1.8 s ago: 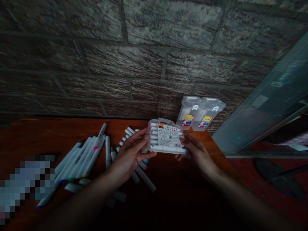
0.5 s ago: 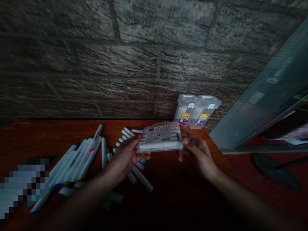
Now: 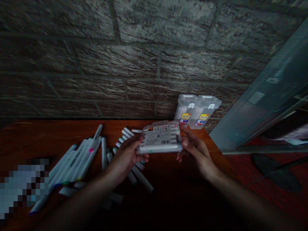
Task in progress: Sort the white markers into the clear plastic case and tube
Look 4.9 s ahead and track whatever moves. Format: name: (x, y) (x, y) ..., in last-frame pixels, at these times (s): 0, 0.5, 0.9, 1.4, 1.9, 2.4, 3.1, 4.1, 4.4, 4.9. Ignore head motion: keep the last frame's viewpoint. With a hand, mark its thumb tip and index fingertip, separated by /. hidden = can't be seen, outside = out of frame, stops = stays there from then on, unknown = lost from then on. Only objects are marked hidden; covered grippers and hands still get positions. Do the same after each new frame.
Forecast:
clear marker case with handle: (161, 138) (157, 138) (155, 139) (157, 137) (161, 134) (162, 135) (161, 135) (156, 139) (169, 145) (203, 137)
left hand: (144, 139)/(147, 136) (146, 139)/(143, 128) (147, 142)/(146, 128) (146, 143)/(144, 129) (146, 136)/(145, 131) (146, 137)/(146, 131) (146, 137)/(145, 131) (166, 159)/(162, 137) (163, 150)/(161, 134) (188, 141)/(186, 130)
right hand: (183, 141)/(178, 124) (172, 160)/(178, 131) (172, 161)/(170, 144) (174, 156)/(173, 141) (179, 138)/(176, 136) (179, 137)/(176, 137) (178, 138)/(176, 137) (162, 169)/(159, 153) (186, 143)/(187, 128) (213, 140)/(207, 133)

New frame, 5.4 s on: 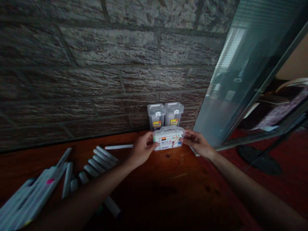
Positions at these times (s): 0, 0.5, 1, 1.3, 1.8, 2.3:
clear plastic tube with hinged lid: (156, 117) (156, 117) (156, 117) (156, 117) (157, 118) (135, 120)
left hand: (160, 144)/(161, 137) (160, 149)/(161, 140) (161, 148)/(163, 142) (157, 150)/(159, 141) (154, 122)/(153, 119) (138, 120)/(138, 117)
right hand: (181, 140)/(178, 135) (180, 143)/(177, 137) (181, 143)/(179, 139) (183, 143)/(181, 134) (202, 137)/(201, 128) (199, 144)/(194, 133)

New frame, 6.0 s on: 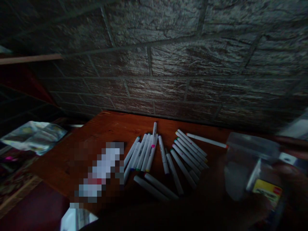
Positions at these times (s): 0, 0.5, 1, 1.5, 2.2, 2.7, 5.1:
clear plastic tube with hinged lid: (255, 180) (250, 176) (254, 189) (270, 197) (262, 204) (266, 210) (281, 155)
left hand: (289, 217)/(264, 163) (284, 203)/(264, 166) (275, 198)/(263, 167) (294, 208)/(270, 168) (291, 195)/(267, 170) (279, 186)/(267, 168) (288, 216)/(230, 151)

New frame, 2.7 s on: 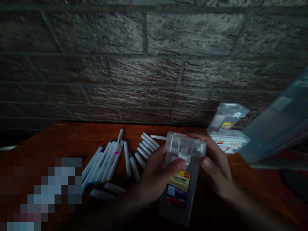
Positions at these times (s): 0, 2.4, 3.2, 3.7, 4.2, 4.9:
clear plastic tube with hinged lid: (181, 178) (195, 139) (215, 140) (194, 144) (195, 147) (176, 167)
left hand: (187, 159)/(187, 150) (189, 177)/(169, 143) (178, 146)/(176, 147) (174, 152)/(173, 142) (167, 144)/(166, 133) (160, 141)/(166, 139)
right hand: (201, 158)/(190, 137) (197, 116)/(191, 125) (220, 136)/(212, 136) unknown

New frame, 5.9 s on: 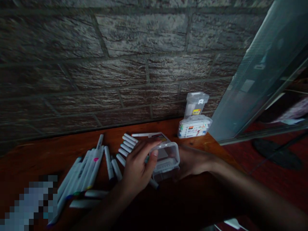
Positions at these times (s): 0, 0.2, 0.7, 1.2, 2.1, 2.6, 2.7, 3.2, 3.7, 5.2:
left hand: (155, 151)/(162, 143) (157, 151)/(163, 143) (159, 154)/(167, 147) (162, 156)/(167, 146) (158, 153)/(167, 146) (146, 148)/(151, 141) (144, 147)/(148, 146) (145, 149)/(146, 155) (146, 149)/(147, 155) (148, 133)/(147, 128)
right hand: (176, 181)/(164, 168) (177, 181)/(165, 168) (185, 188)/(178, 173) unknown

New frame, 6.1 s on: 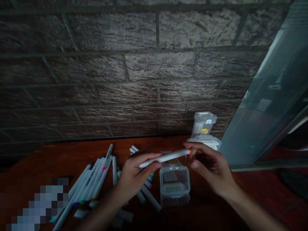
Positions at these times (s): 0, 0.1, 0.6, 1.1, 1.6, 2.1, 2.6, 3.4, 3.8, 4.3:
white marker with orange ends: (166, 158) (163, 159) (166, 155) (166, 153) (192, 157) (183, 191) (168, 158) (169, 159) (169, 160) (169, 162)
left hand: (158, 162)/(161, 156) (158, 165)/(161, 157) (151, 156)/(155, 153) (148, 155)/(153, 150) (153, 168)/(158, 158) (173, 203)/(175, 173) (151, 157)/(151, 158) (154, 159)/(155, 156) (156, 160)/(156, 159) (155, 160)/(156, 161)
right hand: (188, 160)/(183, 146) (185, 161)/(182, 149) (183, 155)/(182, 152) (185, 150)/(181, 147) (200, 145)/(193, 144) (185, 201)/(187, 196) (188, 155)/(182, 154) (182, 157)/(181, 154) (181, 158)/(182, 157) (181, 159)/(183, 159)

